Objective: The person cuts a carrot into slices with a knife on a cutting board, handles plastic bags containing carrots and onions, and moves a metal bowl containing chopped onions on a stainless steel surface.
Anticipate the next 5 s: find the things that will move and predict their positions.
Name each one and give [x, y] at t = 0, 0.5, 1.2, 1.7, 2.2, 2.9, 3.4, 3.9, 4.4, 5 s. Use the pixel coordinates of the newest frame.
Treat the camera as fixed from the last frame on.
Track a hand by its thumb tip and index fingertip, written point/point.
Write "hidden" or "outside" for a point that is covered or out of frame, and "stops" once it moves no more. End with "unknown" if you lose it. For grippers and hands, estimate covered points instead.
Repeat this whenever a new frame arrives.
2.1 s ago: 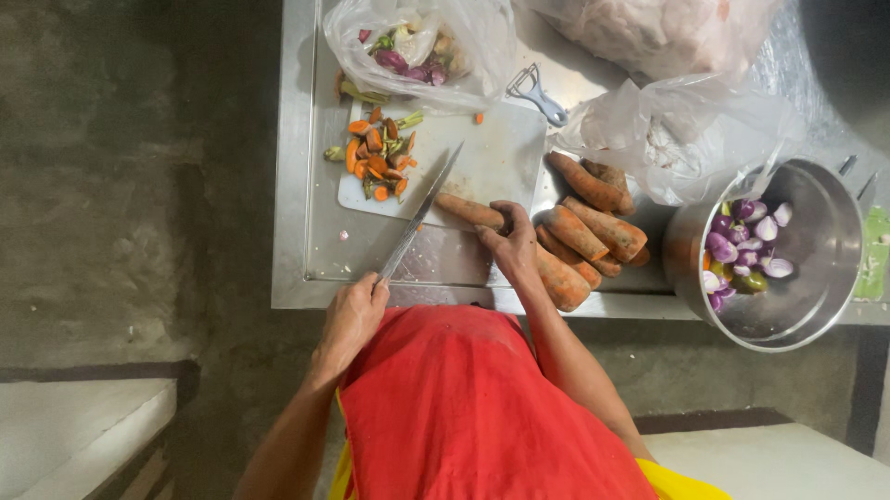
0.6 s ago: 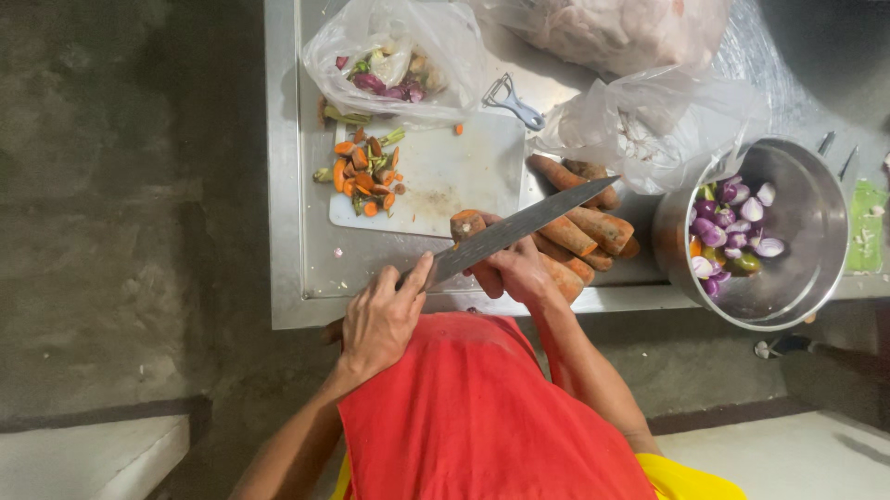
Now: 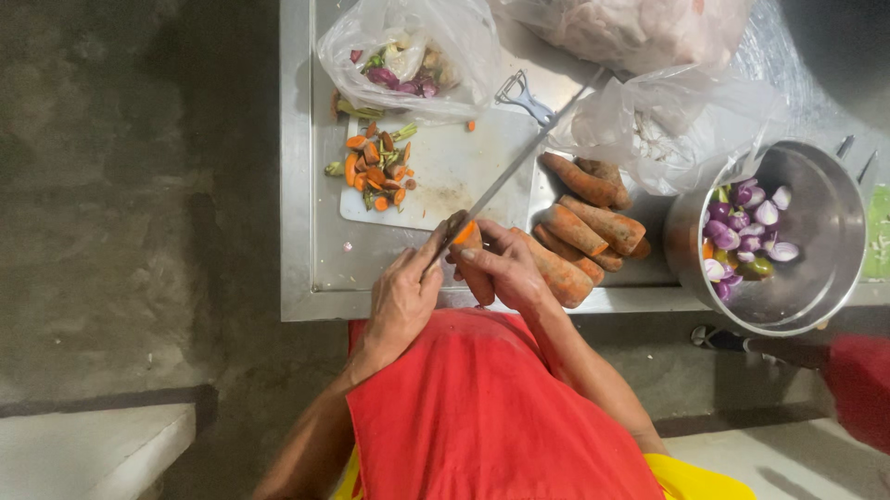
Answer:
long kitchen knife: [494, 187] [414, 132] [489, 226] [489, 226] [490, 209] [482, 213] [465, 216] [420, 186] [400, 208] [346, 284]
carrot with trimmed end: [473, 261] [474, 251] [481, 262] [486, 267] [475, 264] [472, 255] [461, 257] [458, 228] [484, 222] [514, 216]
left hand: [436, 266]/[439, 226] [405, 242]/[404, 226] [428, 286]/[438, 245] [438, 282]/[446, 238] [443, 259]/[450, 215] [425, 262]/[425, 217] [425, 261]/[435, 221] [400, 254]/[399, 222] [377, 261]/[374, 237] [289, 337]/[299, 285]
right hand: [467, 250]/[457, 228] [474, 251]/[465, 215] [475, 247]/[468, 228] [477, 247]/[469, 237] [465, 242]/[465, 218] [467, 240]/[465, 214] [448, 248]/[448, 222] [447, 243]/[456, 209] [483, 227]/[482, 189] [498, 237]/[509, 189]

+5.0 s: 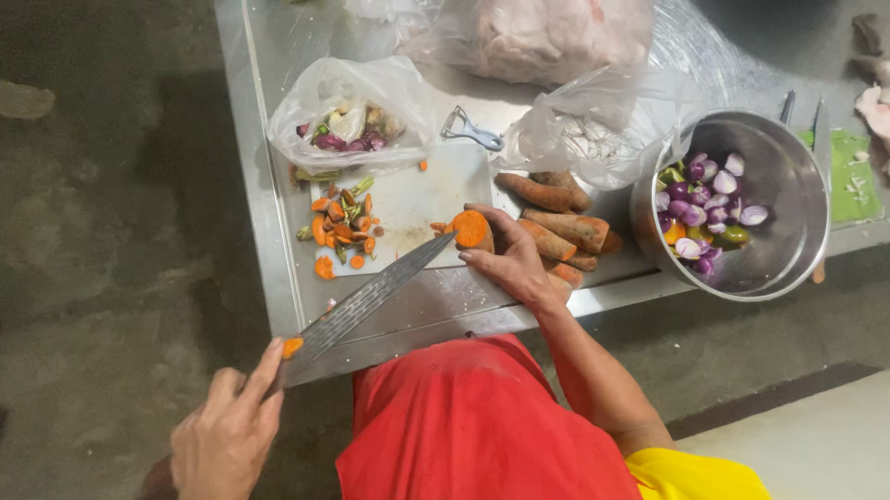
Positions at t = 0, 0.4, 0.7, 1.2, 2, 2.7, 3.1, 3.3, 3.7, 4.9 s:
long kitchen knife: [327, 331] [325, 336] [337, 327] [377, 308] [421, 236] [327, 208] [356, 213] [393, 199] [433, 237] hidden
carrot with trimmed end: [476, 235] [470, 240] [477, 231] [460, 258] [440, 271] [434, 297] [448, 300] [461, 295] [506, 310] [565, 157]
left hand: [283, 390]/[280, 340] [277, 401]/[280, 345] [290, 388]/[294, 333] [349, 370]/[346, 341] [394, 296]/[391, 276] [385, 274]/[391, 275] [419, 266]/[424, 256] [438, 256]/[442, 243] [385, 190]/[396, 180] [299, 192]/[291, 189]
right hand: [464, 258]/[467, 212] [456, 266]/[460, 218] [461, 259]/[464, 217] [448, 254]/[445, 227] [429, 266]/[421, 251] [414, 321]/[411, 284] [432, 332]/[419, 280] [441, 326]/[435, 278] [479, 339]/[481, 294] [460, 208]/[467, 193]

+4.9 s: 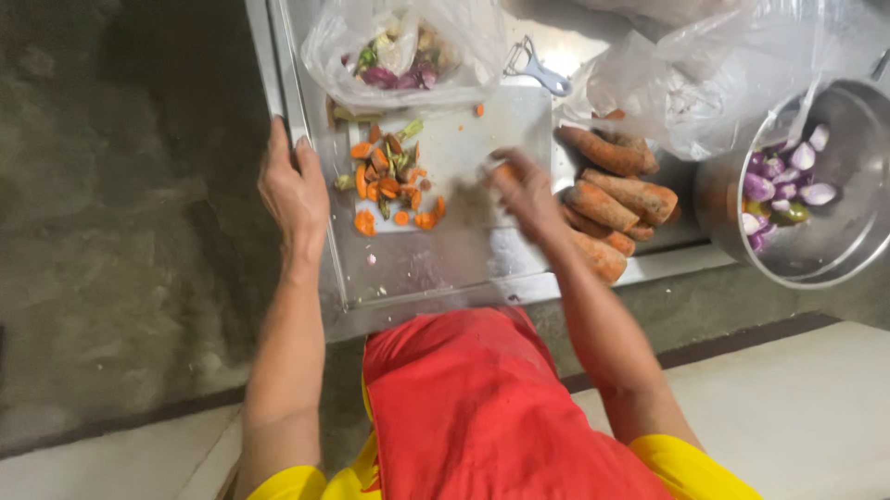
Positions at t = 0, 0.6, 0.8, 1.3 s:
blue-handled vegetable peeler: [538, 69] [508, 52] [505, 73] [503, 140]
clear plastic bag of vegetable scraps: [403, 49] [403, 49] [403, 49] [397, 28]
left hand: [305, 143]/[294, 138] [319, 133]/[305, 102] [335, 144]/[317, 119] [381, 100]/[355, 72]
right hand: [488, 177]/[495, 158] [512, 69]/[526, 65] [516, 76]/[530, 76] [526, 141]/[522, 137]

